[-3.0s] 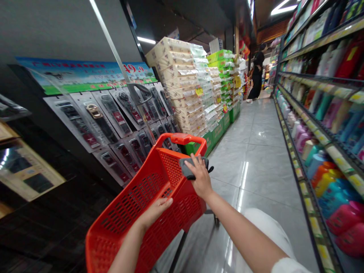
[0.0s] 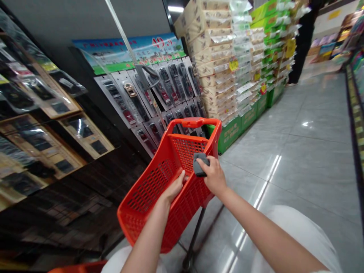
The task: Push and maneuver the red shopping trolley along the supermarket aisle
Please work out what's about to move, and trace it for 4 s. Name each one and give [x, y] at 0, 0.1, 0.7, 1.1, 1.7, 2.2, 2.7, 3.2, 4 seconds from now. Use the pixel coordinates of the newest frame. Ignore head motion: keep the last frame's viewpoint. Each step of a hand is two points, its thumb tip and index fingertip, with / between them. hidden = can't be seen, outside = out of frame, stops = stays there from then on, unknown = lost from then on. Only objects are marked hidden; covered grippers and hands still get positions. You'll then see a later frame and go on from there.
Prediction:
gray cleaning cloth: [200, 164] [189, 184] [207, 161] [201, 170] [202, 176] [211, 164] [212, 170] [204, 169] [214, 150]
right hand: [207, 174]/[196, 161] [200, 186]/[186, 174] [211, 170]/[204, 157] [208, 176]/[198, 163] [207, 181]/[199, 172] [216, 171]/[207, 159] [218, 176]/[210, 167] [208, 177]/[197, 170] [212, 158]/[216, 146]

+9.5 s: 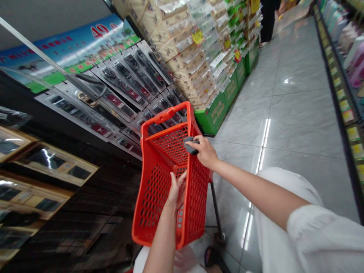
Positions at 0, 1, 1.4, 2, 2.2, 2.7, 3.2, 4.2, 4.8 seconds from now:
gray cleaning cloth: [191, 146] [193, 151] [192, 190] [198, 168] [201, 174] [202, 173] [199, 178] [201, 176] [208, 162]
left hand: [174, 170]/[194, 168] [171, 170]/[192, 166] [172, 169]/[190, 167] [181, 187]/[187, 181] [183, 185]/[187, 179] [184, 186]/[187, 180] [184, 184]/[189, 177] [188, 190]/[194, 182] [203, 174]/[206, 166]
right hand: [200, 153]/[185, 147] [199, 158]/[188, 147] [200, 192]/[183, 186] [194, 177]/[194, 165] [195, 177]/[197, 168] [197, 175]/[200, 166] [194, 181]/[197, 171] [197, 181]/[200, 170] [202, 164]/[200, 159]

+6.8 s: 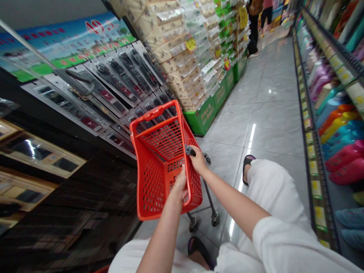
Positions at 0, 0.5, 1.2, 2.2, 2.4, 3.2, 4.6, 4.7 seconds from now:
red shopping trolley: [167, 162] [167, 162] [166, 161] [166, 160] [167, 161] [166, 156] [170, 155] [170, 157]
gray cleaning cloth: [191, 151] [200, 163] [195, 155] [199, 164] [202, 176] [197, 156] [206, 155] [202, 150]
left hand: [186, 163]/[198, 163] [184, 163]/[196, 162] [185, 162]/[194, 161] [187, 162]/[191, 159] [191, 173]/[193, 165] [187, 161]/[193, 158] [191, 155]/[201, 152] [191, 155]/[200, 152]
right hand: [187, 153]/[185, 146] [197, 169]/[195, 159] [191, 158]/[190, 154] [195, 165]/[193, 160] [199, 173]/[196, 169] [193, 159]/[190, 155] [201, 158]/[199, 156] [197, 152]/[196, 152]

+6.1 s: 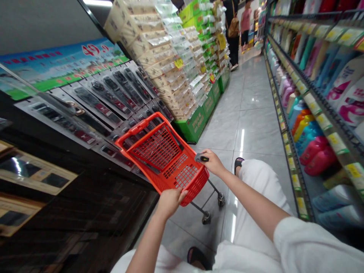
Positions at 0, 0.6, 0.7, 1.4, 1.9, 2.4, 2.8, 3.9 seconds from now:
red shopping trolley: [166, 161] [167, 156] [169, 156] [171, 155] [173, 159] [171, 166] [158, 176] [146, 179]
gray cleaning cloth: [201, 159] [209, 164] [212, 169] [215, 171] [220, 168] [225, 167] [213, 166] [191, 156]
left hand: [188, 191]/[182, 198] [186, 188]/[181, 196] [187, 186]/[182, 194] [192, 183]/[187, 191] [200, 182]/[195, 189] [209, 199]/[200, 204] [195, 206]/[187, 214] [191, 197]/[182, 203]
right hand: [200, 162]/[196, 161] [208, 163]/[205, 160] [207, 164]/[206, 164] [211, 165]/[211, 164] [217, 164]/[217, 162] [221, 162]/[220, 161] [209, 163]/[208, 161] [194, 161]/[185, 157]

